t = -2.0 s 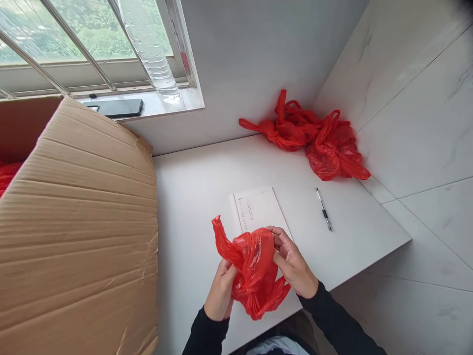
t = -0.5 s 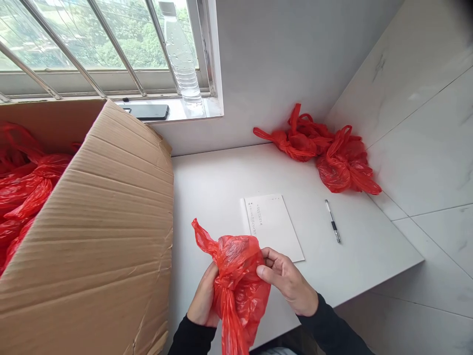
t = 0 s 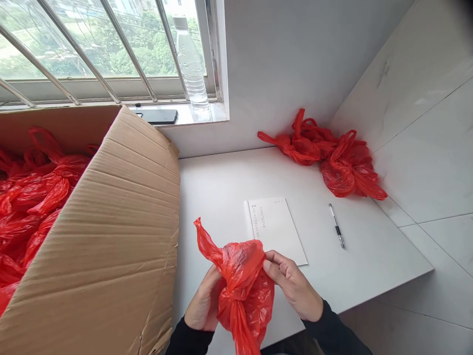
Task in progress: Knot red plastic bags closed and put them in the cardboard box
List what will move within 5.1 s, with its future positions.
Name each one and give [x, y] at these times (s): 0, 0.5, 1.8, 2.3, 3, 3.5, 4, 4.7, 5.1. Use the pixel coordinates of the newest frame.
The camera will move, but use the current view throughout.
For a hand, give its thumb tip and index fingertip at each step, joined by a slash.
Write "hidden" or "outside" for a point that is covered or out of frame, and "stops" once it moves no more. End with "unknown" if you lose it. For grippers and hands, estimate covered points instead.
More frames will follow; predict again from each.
knotted red plastic bag: [244, 284] [250, 295] [249, 296] [255, 284] [256, 277] [254, 285] [255, 291] [238, 309] [219, 324]
left hand: [228, 264]/[234, 263] [247, 275]/[251, 258] [237, 264]/[237, 255] [243, 269]/[250, 260] [238, 268]/[246, 250] [250, 279]/[256, 271] [242, 270]/[247, 259] [231, 326]/[250, 320] [192, 312]/[208, 297]
right hand: [266, 262]/[254, 262] [264, 262]/[257, 260] [257, 280]/[248, 259] [266, 267]/[260, 261] [270, 262]/[264, 251] [271, 259]/[268, 261] [269, 258]/[255, 262] unknown

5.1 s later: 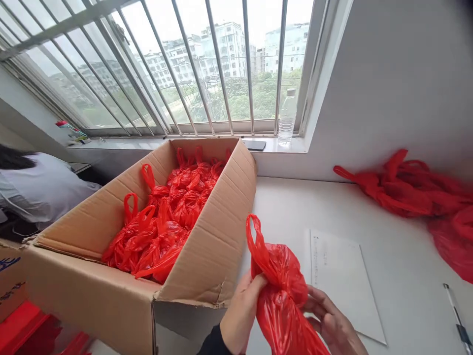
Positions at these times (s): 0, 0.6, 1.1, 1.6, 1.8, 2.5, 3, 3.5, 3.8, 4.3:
knotted red plastic bag: [282, 296] [312, 310] [310, 295] [308, 289] [311, 296] [310, 309] [311, 315] [308, 312] [316, 301] [311, 293]
left hand: [270, 270]/[278, 270] [308, 309]/[306, 281] [310, 295]/[311, 284] [310, 292]/[308, 274] [298, 275]/[304, 268] [300, 275]/[304, 272] [306, 285]/[307, 278] [295, 276]/[299, 273] [302, 279]/[305, 270] [302, 277]/[313, 277]
right hand: [321, 312]/[300, 293] [348, 304]/[328, 286] [336, 293]/[324, 285] [327, 284]/[316, 271] [326, 286]/[315, 274] [326, 287]/[310, 276] [321, 293]/[309, 280] [323, 290]/[311, 283] [332, 281]/[319, 276] [332, 281]/[316, 270]

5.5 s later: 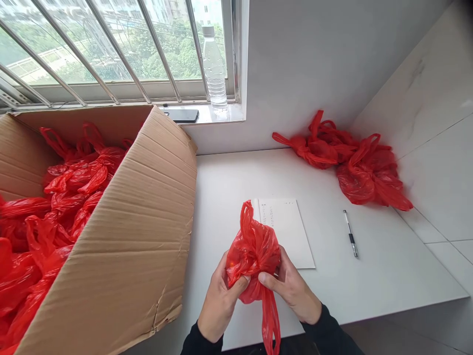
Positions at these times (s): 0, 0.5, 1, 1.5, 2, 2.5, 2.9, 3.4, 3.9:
knotted red plastic bag: [253, 260] [257, 260] [254, 263] [248, 265] [253, 266] [248, 262] [244, 256] [247, 258] [250, 261]
left hand: [250, 272]/[247, 247] [255, 275]/[252, 249] [252, 272]/[255, 272] [241, 261]/[245, 246] [243, 261]/[244, 246] [245, 265]/[243, 242] [244, 261]/[238, 238] [250, 267]/[244, 247] [255, 273]/[247, 250]
right hand: [265, 272]/[262, 245] [272, 260]/[267, 245] [267, 269]/[265, 243] [269, 266]/[260, 249] [274, 259]/[265, 250] [270, 266]/[262, 251] stops

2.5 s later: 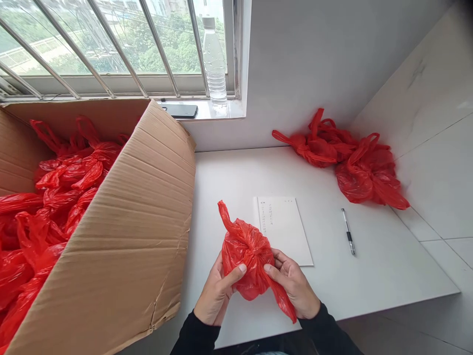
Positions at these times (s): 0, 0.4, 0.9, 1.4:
left hand: [244, 262]/[242, 239] [243, 259]/[236, 236] [250, 265]/[243, 245] [254, 271]/[246, 247]

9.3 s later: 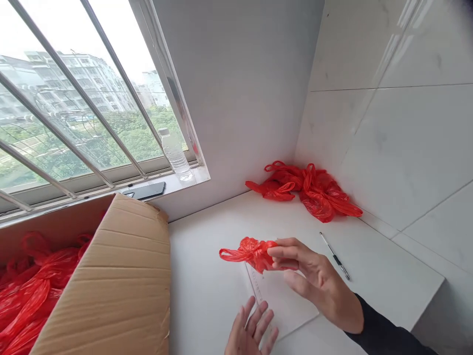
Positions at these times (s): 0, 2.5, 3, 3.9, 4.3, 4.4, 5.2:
knotted red plastic bag: [256, 254] [257, 337] [250, 315] [266, 348] outside outside [236, 288]
right hand: [288, 276]/[272, 258] [275, 304]/[279, 323] [257, 341]/[256, 304] [278, 321]/[283, 332] unknown

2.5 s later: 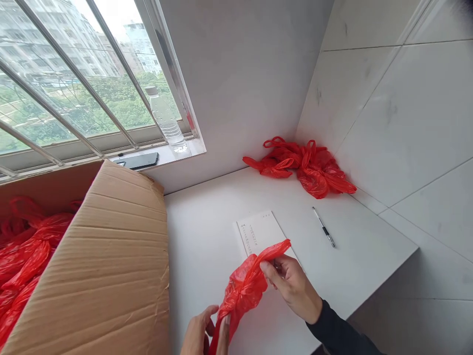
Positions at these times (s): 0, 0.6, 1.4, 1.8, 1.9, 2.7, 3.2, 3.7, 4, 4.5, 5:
knotted red plastic bag: [244, 288] [238, 272] [252, 296] [227, 320] [224, 316] [227, 252] [236, 249] [237, 254] [239, 255] [243, 261] [242, 260]
right hand: [262, 262]/[264, 277] [244, 291]/[245, 263] [264, 277]/[267, 285] unknown

